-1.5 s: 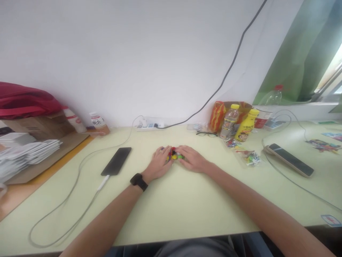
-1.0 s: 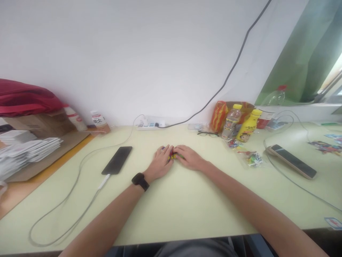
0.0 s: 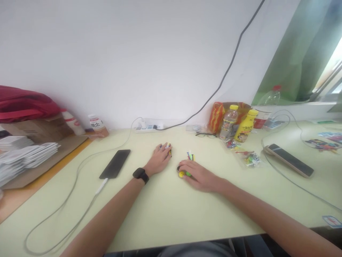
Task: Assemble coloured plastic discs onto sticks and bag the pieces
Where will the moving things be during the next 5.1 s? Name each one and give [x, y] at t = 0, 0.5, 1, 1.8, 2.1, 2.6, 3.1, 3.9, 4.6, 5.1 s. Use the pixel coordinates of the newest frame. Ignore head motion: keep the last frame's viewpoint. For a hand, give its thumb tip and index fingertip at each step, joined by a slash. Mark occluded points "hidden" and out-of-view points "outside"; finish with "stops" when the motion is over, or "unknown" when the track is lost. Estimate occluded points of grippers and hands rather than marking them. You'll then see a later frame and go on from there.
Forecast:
red plastic disc: hidden [182, 163] [181, 164] [181, 163] [178, 163] [178, 157] [186, 181] stops
red plastic stick: hidden hidden [195, 167] [199, 164] [197, 158] [181, 180] [194, 162] [184, 178] [186, 178] [187, 180]
yellow plastic disc: [182, 174] hidden hidden [181, 168] [185, 164] stops
green plastic disc: [188, 174] [193, 165] stops
blue plastic disc: hidden [188, 162] [196, 158] stops
black plastic disc: [179, 168] [180, 168] [177, 168] [175, 167] [182, 159] stops
bunch of blue, green and black sticks: [191, 156] [193, 166] [199, 159] [203, 159] [203, 157] [205, 160] stops
left hand: [171, 155]/[173, 148] [187, 173]/[189, 160] [186, 172]/[190, 163] [180, 172]/[188, 164] [185, 166]/[187, 162] [184, 160]/[182, 154] [189, 187]/[191, 178] [188, 186]/[192, 173] [189, 184]/[192, 181] [189, 184]/[189, 184]
right hand: [185, 177]/[179, 174] [193, 164]/[186, 158] [202, 162]/[193, 160] [201, 161]/[199, 164] [198, 157]/[198, 160] [186, 180]/[188, 184] [197, 162]/[199, 165] [189, 179]/[190, 175] [189, 180]/[191, 175] [189, 178]/[193, 180]

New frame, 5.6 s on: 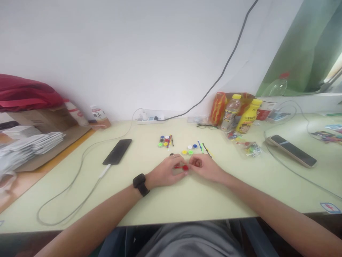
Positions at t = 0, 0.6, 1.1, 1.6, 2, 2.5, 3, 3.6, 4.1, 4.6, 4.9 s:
left hand: [188, 173]/[188, 168] [180, 155]/[182, 148] [174, 148]/[177, 146] [174, 149]/[172, 164] [168, 152]/[167, 166] [173, 147]/[164, 155] [174, 148]/[164, 157] [163, 153]/[169, 152] [161, 150]/[169, 145] [169, 147]/[174, 145] [162, 151]/[171, 153]
right hand: [189, 167]/[191, 168] [193, 156]/[194, 157] [195, 147]/[202, 162] [211, 144]/[210, 147] [207, 142]/[214, 146] [210, 142]/[220, 146] [213, 143]/[208, 136] [218, 140]/[211, 135] [217, 138]/[213, 133] [224, 140]/[217, 140] [208, 141]/[218, 146]

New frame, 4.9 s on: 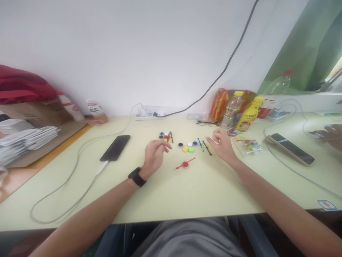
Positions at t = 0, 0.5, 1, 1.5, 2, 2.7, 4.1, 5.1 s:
red plastic disc: [185, 164] [185, 164] [186, 164] [184, 163] [185, 154] [182, 150] [184, 156] [182, 153]
red plastic stick: [185, 163] [185, 163] [187, 164] [184, 161] [186, 154] [182, 150] [185, 160] [182, 154]
left hand: [162, 148]/[170, 150] [175, 150]/[179, 148] [183, 167]/[190, 164] [186, 165]/[185, 163] [186, 161]/[185, 154] [183, 155]/[181, 152] [184, 154]/[184, 154] [183, 153]/[183, 154]
right hand: [208, 138]/[219, 143] [205, 142]/[216, 147] [190, 164]/[187, 164] [193, 158]/[190, 157] [190, 156]/[188, 157] [194, 146]/[191, 140] [187, 160]/[187, 160] [193, 156]/[201, 165]

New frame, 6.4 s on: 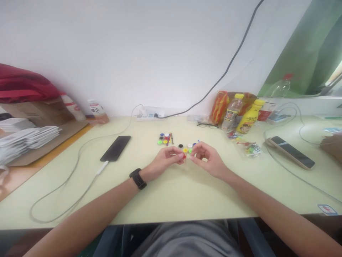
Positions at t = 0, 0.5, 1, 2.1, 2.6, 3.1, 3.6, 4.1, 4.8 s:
red plastic disc: [184, 156] [185, 158] [183, 157] [184, 156] [185, 159] [184, 157] [184, 157] [185, 159] [222, 131]
red plastic stick: [184, 157] [187, 160] [185, 158] [185, 157] [186, 161] [185, 160] [185, 158] [186, 159] [222, 130]
right hand: [190, 158]/[194, 154] [189, 160]/[191, 153] [194, 153]/[191, 158] [189, 160]/[193, 158] [189, 161]/[191, 157] [192, 159]/[189, 149] [190, 165]/[192, 165] [189, 163]/[190, 157] [222, 135]/[226, 140]

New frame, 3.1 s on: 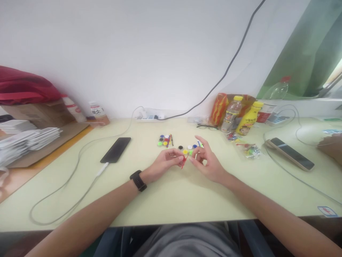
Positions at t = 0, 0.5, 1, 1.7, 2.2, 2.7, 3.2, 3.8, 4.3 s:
red plastic disc: [184, 158] [184, 159] [185, 160] [222, 133] [218, 146] hidden hidden hidden [219, 148]
red plastic stick: [185, 161] [185, 160] [186, 161] [221, 131] [217, 145] hidden hidden hidden [220, 148]
yellow plastic disc: [185, 152] [185, 152] [185, 152] [185, 152] [185, 152] [185, 152] [186, 152] [184, 163] [181, 158]
yellow plastic stick: hidden hidden hidden [208, 151] [208, 151] [208, 151] [208, 150] [200, 148] [192, 152]
left hand: [184, 158]/[184, 159] [184, 158]/[184, 158] [185, 160]/[185, 158] [187, 160]/[185, 163] [185, 161]/[185, 162] [184, 164]/[186, 160] [182, 164]/[187, 152] [185, 166]/[186, 163] [186, 163]/[184, 159]
right hand: [192, 160]/[189, 150] [190, 167]/[192, 166] [189, 164]/[190, 158] [222, 136]/[225, 141] [219, 149]/[224, 153] [211, 152]/[215, 155] [212, 150]/[210, 152] [200, 150]/[200, 148] [195, 155]/[190, 157]

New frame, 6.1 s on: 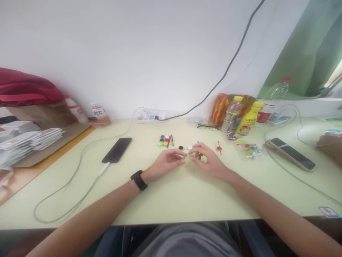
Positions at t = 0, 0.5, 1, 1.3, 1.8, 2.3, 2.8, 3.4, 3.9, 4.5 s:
yellow plastic disc: [186, 159] [184, 157] [183, 155] [183, 156] [184, 157] [184, 157] [182, 155] [186, 160] [187, 163] [225, 134]
yellow plastic stick: [185, 164] [186, 162] [183, 156] [184, 158] [184, 158] [184, 158] [183, 155] [186, 164] [188, 168] [224, 133]
left hand: [185, 163]/[187, 158] [183, 161]/[182, 156] [182, 158]/[181, 153] [183, 159]/[182, 154] [183, 159]/[183, 155] [183, 159]/[183, 155] [181, 156]/[181, 153] [185, 162]/[185, 158] [187, 169]/[186, 161] [187, 166]/[187, 166]
right hand: [192, 158]/[189, 156] [193, 158]/[190, 141] [191, 159]/[194, 161] [197, 150]/[194, 153] [195, 152]/[194, 153] [193, 157]/[193, 140] [198, 151]/[208, 171] [187, 163]/[190, 168] [186, 161]/[192, 170] [224, 136]/[226, 140]

